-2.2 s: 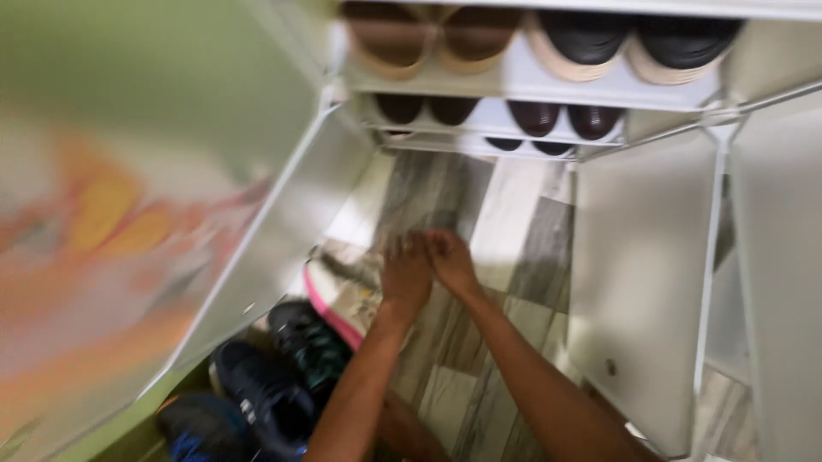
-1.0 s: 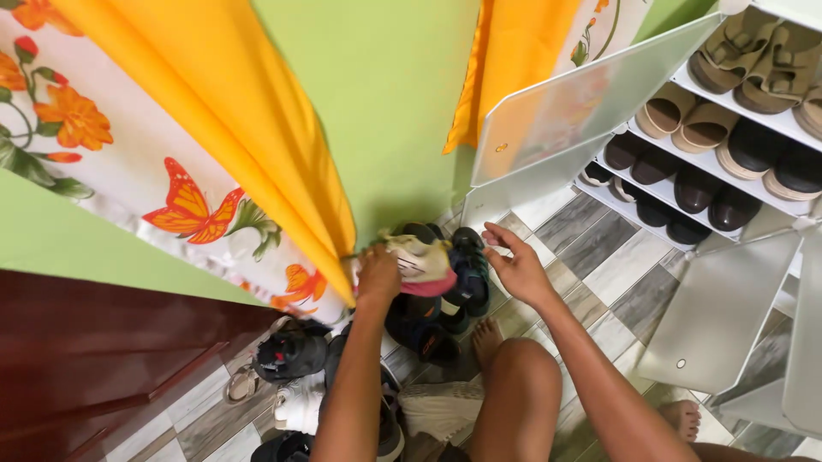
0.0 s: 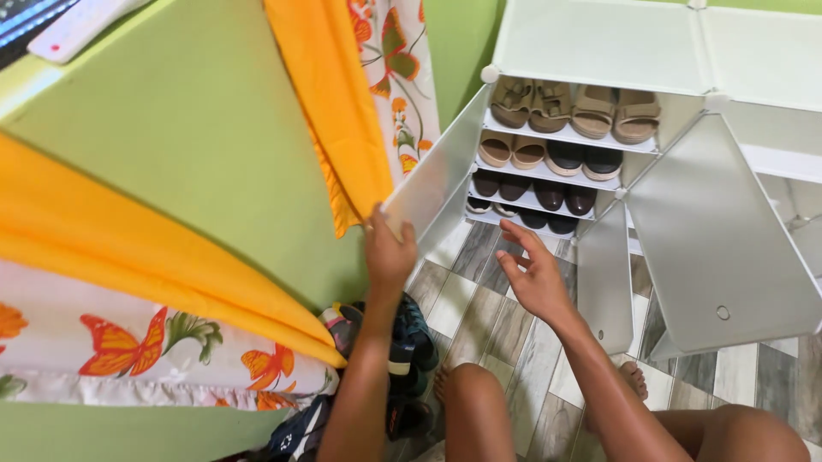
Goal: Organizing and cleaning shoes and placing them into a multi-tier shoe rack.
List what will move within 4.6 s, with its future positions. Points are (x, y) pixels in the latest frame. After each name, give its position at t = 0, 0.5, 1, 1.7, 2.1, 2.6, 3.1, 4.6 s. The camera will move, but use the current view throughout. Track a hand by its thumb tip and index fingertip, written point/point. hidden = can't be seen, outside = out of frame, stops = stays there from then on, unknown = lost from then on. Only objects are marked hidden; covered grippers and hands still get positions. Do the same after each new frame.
translucent shoe rack door: (434, 173) (525, 173) (560, 132) (561, 110) stops
translucent shoe rack door: (441, 231) (441, 231) (441, 231) (441, 231) (454, 208) (440, 205) (421, 215) (406, 239)
left hand: (406, 223)/(377, 203) (548, 244)/(555, 216) (565, 201)/(571, 175) (478, 209)/(472, 192) (426, 251)/(416, 229) (429, 247)/(421, 230) (415, 259)/(404, 246) (386, 276)/(367, 254)
right hand: (499, 255)/(502, 220) (583, 217)/(574, 200) (634, 162)/(649, 133) (468, 224)/(464, 207) (415, 252)/(408, 247) (417, 248)/(405, 224) (430, 250)/(424, 230) (434, 333)/(434, 331)

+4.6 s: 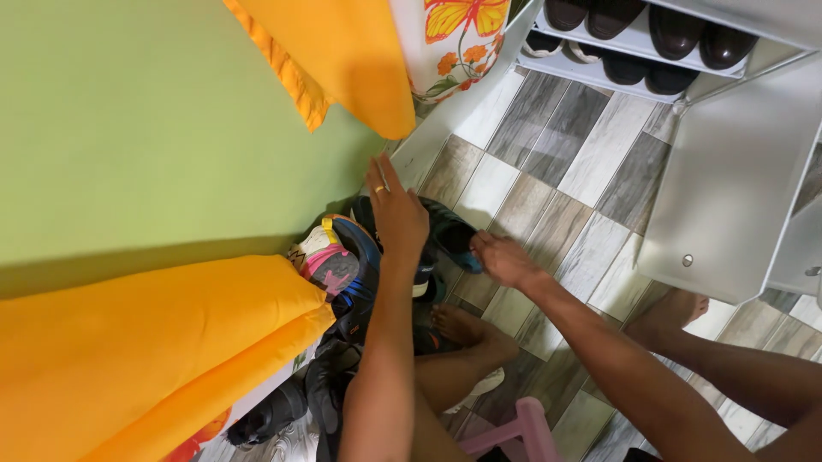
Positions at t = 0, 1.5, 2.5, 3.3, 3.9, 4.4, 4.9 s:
teal and black sandal shoe: (448, 235) (710, 138) (464, 210) (486, 197) outside outside outside
teal and black sandal shoe: hidden (557, 251) hidden (499, 276) outside hidden hidden
translucent shoe rack door: (443, 122) (672, 36) (683, 72) stops
left hand: (413, 189)/(384, 156) (729, 218)/(696, 140) (498, 252)/(447, 211) (528, 252)/(485, 199) (820, 461)/(778, 328) outside outside
right hand: (475, 255)/(475, 250) (735, 84)/(754, 73) (464, 276)/(457, 269) (510, 274)/(507, 273) outside outside outside

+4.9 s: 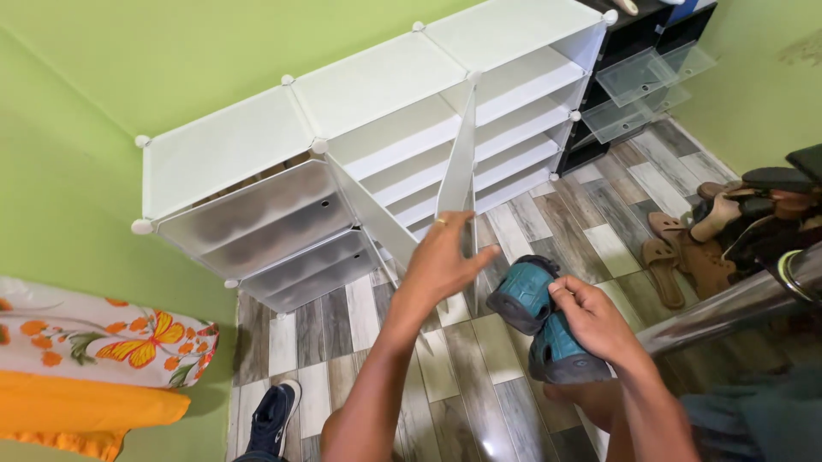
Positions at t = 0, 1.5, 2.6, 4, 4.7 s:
teal and black sandal shoe: (524, 293) (524, 251) (491, 237) (551, 229) (471, 294)
teal and black sandal shoe: (565, 353) (546, 304) (534, 239) (555, 227) (417, 226)
translucent shoe rack door: (375, 218) (380, 216) (341, 250) stops
translucent shoe rack door: (459, 160) (459, 160) (448, 171) (524, 157) (524, 157)
left hand: (505, 260)/(480, 215) (472, 250)/(450, 210) (442, 239)/(426, 214) (550, 294)/(491, 240) (391, 236)/(393, 234)
right hand: (553, 289)/(549, 301) (536, 258)/(538, 262) (493, 248)/(506, 252) (543, 232)/(540, 238) (474, 265)/(474, 278)

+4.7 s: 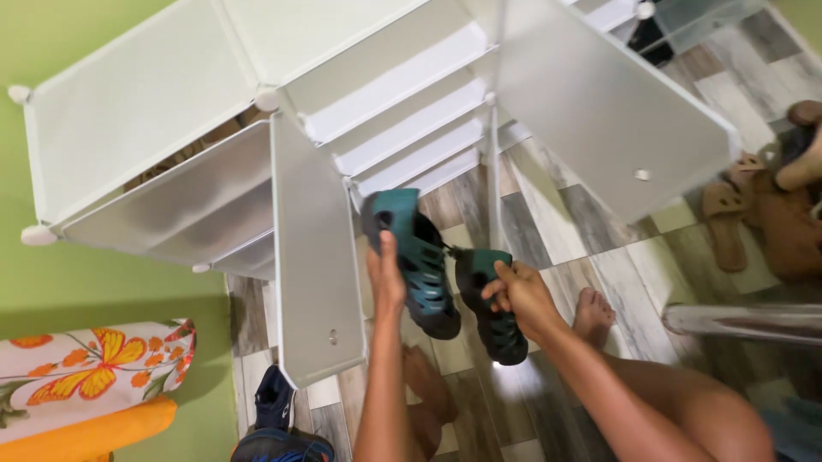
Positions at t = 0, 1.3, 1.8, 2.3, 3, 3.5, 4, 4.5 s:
teal and black sandal shoe: (492, 305) (448, 234) hidden hidden (416, 179) stops
teal and black sandal shoe: (414, 262) (388, 238) (401, 252) (429, 248) (467, 200) (460, 177) (459, 180) (444, 177)
left hand: (385, 233)/(390, 220) (352, 206)/(362, 203) (354, 208)/(391, 204) (396, 197)/(432, 204) (472, 227)/(467, 209) (447, 193)/(439, 174) (440, 189)/(436, 170) (436, 186)/(433, 170)
right hand: (499, 262)/(497, 278) (444, 226)/(433, 233) (404, 242)/(398, 191) (454, 227)/(464, 230) (473, 224)/(472, 212) (500, 194)/(523, 160) (500, 186)/(507, 153) (494, 179)/(499, 152)

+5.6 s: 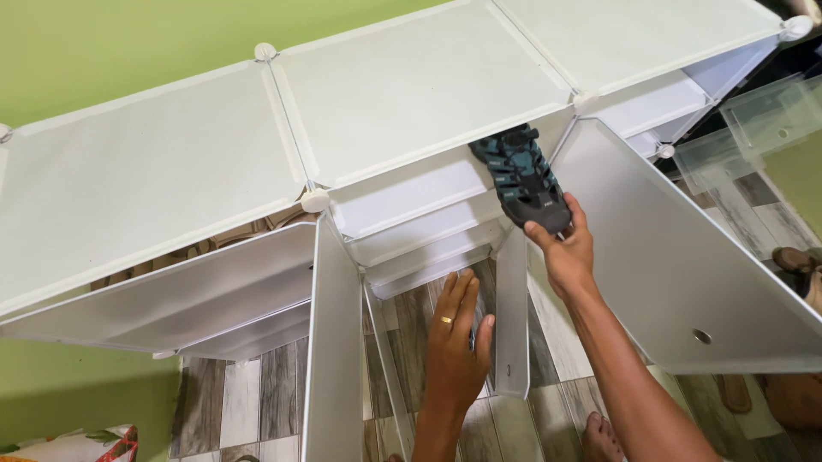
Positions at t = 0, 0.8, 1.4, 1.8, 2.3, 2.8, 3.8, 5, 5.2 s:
teal and black sandal shoe: (475, 324) (475, 324) (475, 324) (475, 324) (448, 343) (448, 345) (555, 375) (564, 366) (572, 361)
teal and black sandal shoe: (521, 177) (507, 154) (499, 153) stops
left hand: (489, 317)/(474, 281) (480, 310)/(469, 276) (484, 308)/(463, 270) (477, 312)/(456, 274) (452, 348)/(445, 316) (437, 351)/(438, 325) (530, 392)/(508, 351) (510, 349)/(519, 344) (511, 344)/(517, 331)
right hand: (529, 228)/(566, 193) (502, 183)/(541, 166) (494, 181)/(527, 164) (498, 195)/(533, 177) (439, 338)/(449, 321) (448, 355)/(448, 347) (546, 380)/(536, 372) (550, 390)/(549, 337) (552, 377)/(553, 335)

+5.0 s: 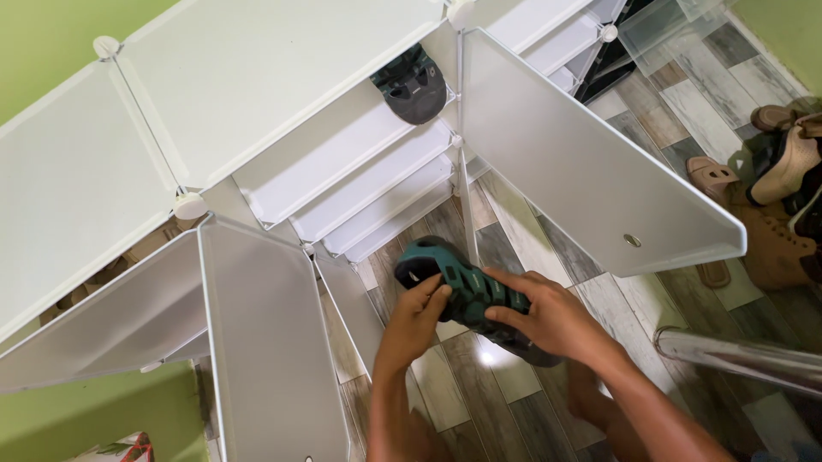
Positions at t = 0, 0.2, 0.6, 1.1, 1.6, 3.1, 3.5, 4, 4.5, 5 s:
teal and black sandal shoe: (475, 300) (481, 294) (492, 297) (479, 277) (465, 302) (444, 288) (408, 268) (348, 175) (322, 135) (322, 135)
left hand: (449, 288)/(460, 280) (449, 282)/(456, 269) (475, 302)/(460, 272) (479, 312)/(492, 291) (425, 286)/(401, 262) (424, 277)/(422, 263) (361, 260)/(392, 230) (400, 264)/(385, 230) (392, 259)/(369, 228) (392, 263)/(364, 229)
right hand: (489, 319)/(488, 267) (492, 306)/(494, 264) (499, 299)/(501, 260) (502, 305)/(502, 284) (496, 312)/(503, 299) (476, 301)/(477, 254) (489, 255)/(488, 254) (436, 178)/(441, 163) (390, 145)/(419, 113) (382, 143)/(419, 104)

